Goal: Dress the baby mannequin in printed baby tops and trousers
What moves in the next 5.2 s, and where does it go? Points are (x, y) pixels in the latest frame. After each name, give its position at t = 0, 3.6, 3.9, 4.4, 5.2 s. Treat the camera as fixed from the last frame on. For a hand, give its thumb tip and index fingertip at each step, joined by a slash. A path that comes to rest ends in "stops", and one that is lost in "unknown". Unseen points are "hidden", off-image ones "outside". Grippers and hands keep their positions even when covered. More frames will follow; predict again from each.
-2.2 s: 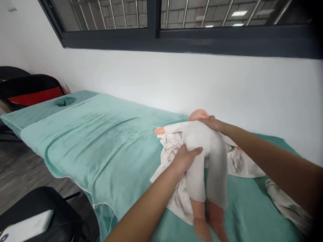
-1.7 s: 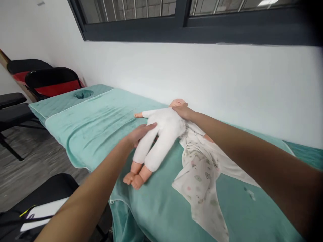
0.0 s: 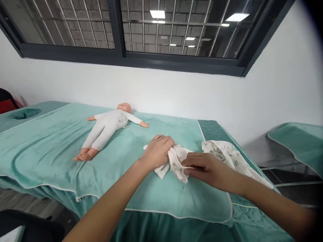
white baby top with teal print: (222, 151) (222, 151) (222, 151) (236, 146) (185, 129)
white baby trousers with teal print: (245, 168) (245, 168) (245, 168) (237, 166) (254, 173)
right hand: (185, 170)/(187, 173) (200, 204)/(197, 224) (231, 166)/(230, 169) (242, 123)/(241, 127) (227, 108)/(218, 111)

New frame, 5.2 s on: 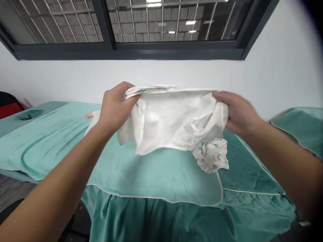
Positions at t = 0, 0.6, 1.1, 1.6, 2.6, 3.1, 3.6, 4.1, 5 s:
white baby top with teal print: (174, 120) (193, 160) (179, 143) (159, 137) (154, 137) stops
left hand: (137, 93)/(137, 94) (183, 144)/(181, 148) (160, 118)/(155, 124) (136, 118)/(134, 119) (171, 133)/(169, 130) (169, 135)/(170, 135) unknown
right hand: (210, 95)/(203, 99) (210, 143)/(211, 144) (209, 117)/(212, 124) unknown

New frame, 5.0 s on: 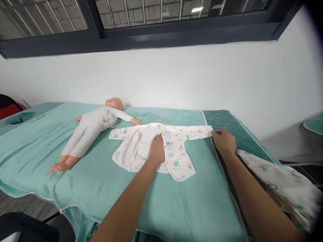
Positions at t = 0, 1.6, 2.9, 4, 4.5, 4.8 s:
baby mannequin with white cloth body: (98, 120) (98, 120) (98, 125) (155, 128) (161, 132) (161, 132)
white baby top with teal print: (154, 147) (159, 149) (125, 150) stops
left hand: (170, 146)/(171, 139) (200, 173)/(202, 169) unknown
right hand: (213, 132)/(215, 133) (197, 126)/(196, 132) (96, 120)/(105, 115) (161, 121)/(164, 112) (177, 130)/(177, 121) (177, 130)/(172, 127)

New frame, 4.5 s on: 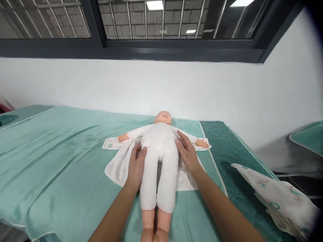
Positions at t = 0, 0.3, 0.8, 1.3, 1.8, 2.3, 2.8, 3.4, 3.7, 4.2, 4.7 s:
baby mannequin with white cloth body: (161, 143) (163, 143) (158, 145) (158, 144) (160, 143) (151, 150) (156, 151) (158, 151) (163, 149) (163, 147) (167, 150)
white baby top with teal print: (124, 165) (124, 165) (124, 165) (124, 165) (124, 165) (124, 165) (132, 166) (133, 167) (132, 168) (134, 168) (138, 166)
left hand: (146, 147)/(142, 142) (148, 144)/(149, 140) (147, 143)/(146, 136) (148, 140)/(151, 135) (145, 140)/(148, 136) (136, 148)/(139, 142) (131, 140)/(133, 142) (124, 140)/(123, 139) (131, 141)/(130, 142) (136, 142)/(136, 143) (137, 142)/(137, 143)
right hand: (177, 141)/(178, 132) (178, 141)/(173, 138) (174, 143)/(174, 135) (173, 141)/(170, 135) (180, 144)/(176, 140) (152, 134)/(147, 128) (133, 136)/(136, 131) (133, 139)/(140, 137) (139, 142)/(144, 138) (144, 137)/(143, 133) (184, 135)/(186, 142)

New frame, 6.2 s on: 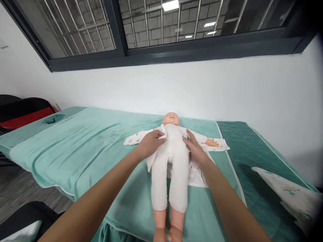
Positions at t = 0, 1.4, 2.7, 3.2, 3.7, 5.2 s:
baby mannequin with white cloth body: (172, 143) (170, 134) (167, 138) (166, 137) (165, 138) (167, 152)
white baby top with teal print: (157, 145) (197, 165) (194, 155) (197, 152) (192, 150) (167, 148)
left hand: (166, 140)/(165, 141) (197, 143)/(201, 140) (190, 135)/(193, 133) (189, 136)/(191, 135) (188, 139)/(189, 134) (149, 170)/(151, 162)
right hand: (183, 136)/(186, 129) (193, 144)/(188, 144) (215, 129)/(203, 134) (226, 123)/(209, 125) (203, 126)/(193, 125) (190, 156)/(189, 151)

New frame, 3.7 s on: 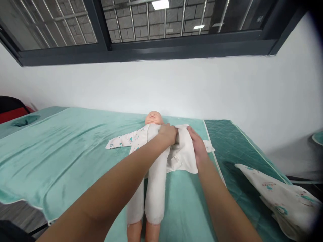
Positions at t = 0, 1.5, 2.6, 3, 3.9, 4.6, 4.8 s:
baby mannequin with white cloth body: (152, 140) (151, 154) (151, 154) (151, 154) (159, 143) (161, 136) (162, 136)
white baby top with teal print: (177, 152) (150, 151) (150, 151) (150, 151) (159, 140) (161, 134) (161, 134)
left hand: (175, 139)/(176, 135) (132, 175)/(134, 167) (124, 183)/(120, 186) (128, 165)/(131, 162) (145, 132)/(152, 132) (148, 129)/(153, 126) (145, 127)/(149, 125)
right hand: (188, 126)/(179, 125) (174, 158)/(174, 153) (181, 182)/(170, 164) (188, 159)/(185, 155) (180, 137)/(174, 135) (184, 130)/(179, 127) (185, 130)/(181, 127)

